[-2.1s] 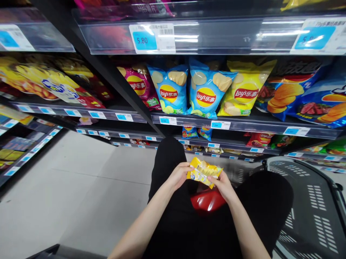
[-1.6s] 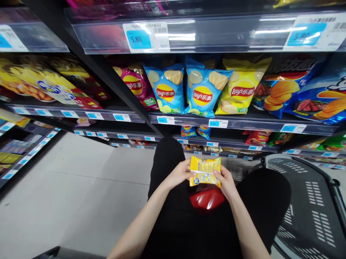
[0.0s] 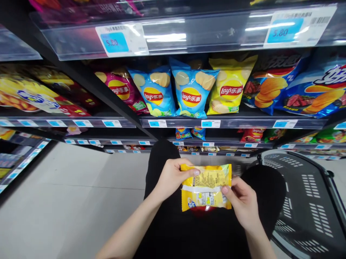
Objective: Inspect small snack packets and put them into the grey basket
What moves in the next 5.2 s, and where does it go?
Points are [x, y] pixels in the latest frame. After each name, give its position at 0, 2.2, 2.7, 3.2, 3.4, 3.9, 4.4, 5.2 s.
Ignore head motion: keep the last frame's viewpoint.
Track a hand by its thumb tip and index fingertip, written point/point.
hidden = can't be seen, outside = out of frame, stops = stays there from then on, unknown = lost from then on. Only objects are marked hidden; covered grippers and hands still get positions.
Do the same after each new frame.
small yellow snack packet: [207, 187] [267, 166] [308, 165] hidden hidden hidden hidden hidden
small yellow snack packet: hidden hidden [233, 172] [212, 175] [208, 180] [206, 185] [206, 187] [205, 180]
left hand: [201, 172]/[195, 174] [229, 151]/[228, 149] [228, 167]/[235, 163] [209, 185]/[202, 160] [203, 186]/[206, 177] [207, 187]/[206, 185] [206, 187]/[209, 186] [202, 180]/[197, 178]
right hand: [221, 187]/[223, 193] [271, 169]/[268, 169] [276, 162]/[258, 158] [229, 183]/[227, 175] [220, 185]/[223, 183] [213, 186]/[213, 186] [213, 186]/[211, 188] [208, 184]/[218, 190]

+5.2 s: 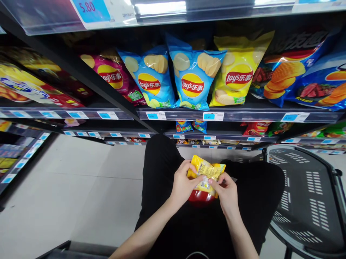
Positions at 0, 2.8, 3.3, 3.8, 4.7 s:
small yellow snack packet: [206, 174] [259, 167] [260, 168] [260, 168] hidden
right hand: [209, 180]/[219, 185] [271, 163]/[268, 166] [266, 164]/[260, 166] [278, 165]/[271, 166] [226, 156]/[225, 151]

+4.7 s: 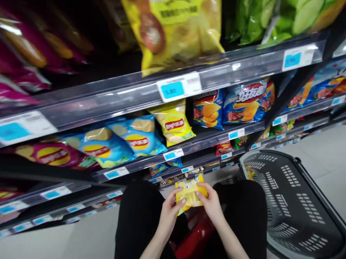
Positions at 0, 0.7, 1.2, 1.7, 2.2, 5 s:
small yellow snack packet: [190, 194] [186, 206] [188, 206] [186, 208] [187, 214] [254, 167]
left hand: [185, 197]/[183, 189] [177, 205]/[180, 204] [178, 203]/[181, 206] [177, 206]/[178, 211] [175, 211]/[176, 214] unknown
right hand: [198, 191]/[197, 186] [195, 205]/[194, 202] [199, 194]/[201, 201] [195, 199]/[198, 202] [197, 203]/[202, 204] [258, 168]/[255, 170]

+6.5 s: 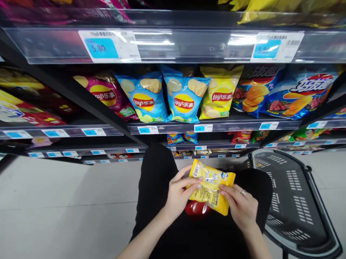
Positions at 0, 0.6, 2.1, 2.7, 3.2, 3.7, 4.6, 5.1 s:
small yellow snack packet: [211, 186] [211, 199] [214, 218] [231, 202] [215, 201] [276, 181] [257, 158] [262, 160]
left hand: [199, 183]/[202, 180] [204, 189]/[197, 196] [202, 210]/[203, 204] [214, 193]/[207, 200] [204, 190]/[203, 191] [231, 161]/[231, 162] unknown
right hand: [224, 190]/[218, 187] [226, 191]/[225, 198] [232, 205]/[231, 202] [248, 192]/[232, 188] [239, 195]/[222, 196] [289, 186]/[281, 180] [256, 157]/[261, 157] [264, 178]/[262, 180]

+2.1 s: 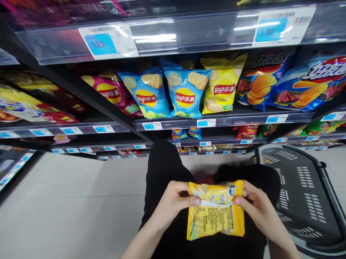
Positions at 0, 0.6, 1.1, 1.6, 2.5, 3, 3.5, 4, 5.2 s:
small yellow snack packet: [216, 210] [233, 195] [217, 194] [283, 176] [265, 154] [270, 156] [270, 156] hidden hidden
small yellow snack packet: hidden hidden hidden hidden hidden hidden [229, 146] [225, 164] [203, 170]
left hand: [204, 201]/[204, 196] [216, 186]/[209, 193] [205, 183]/[205, 184] [235, 156]/[235, 157] unknown
right hand: [234, 198]/[233, 195] [251, 186]/[235, 183] [242, 189]/[225, 190] [298, 181]/[290, 176] [263, 153]/[269, 153] [272, 174]/[269, 176] [280, 160]/[275, 161] [238, 161]/[236, 152] [208, 172]/[213, 174]

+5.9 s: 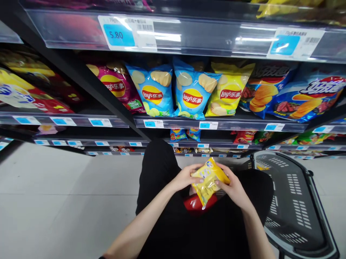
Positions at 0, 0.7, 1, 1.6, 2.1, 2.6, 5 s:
small yellow snack packet: [209, 181] [211, 179] [210, 181] [212, 188] [210, 186] [210, 194] [269, 162]
left hand: [204, 181]/[206, 168] [204, 177]/[207, 177] [204, 173]/[203, 178] [205, 180]/[199, 171] [201, 175]/[199, 181] [190, 179]/[198, 182] [223, 151]/[221, 150]
right hand: [216, 180]/[216, 164] [220, 178]/[219, 178] [220, 180]/[221, 184] [223, 184]/[224, 187] [222, 184]/[217, 177] [224, 186]/[217, 195] [269, 172]/[264, 174]

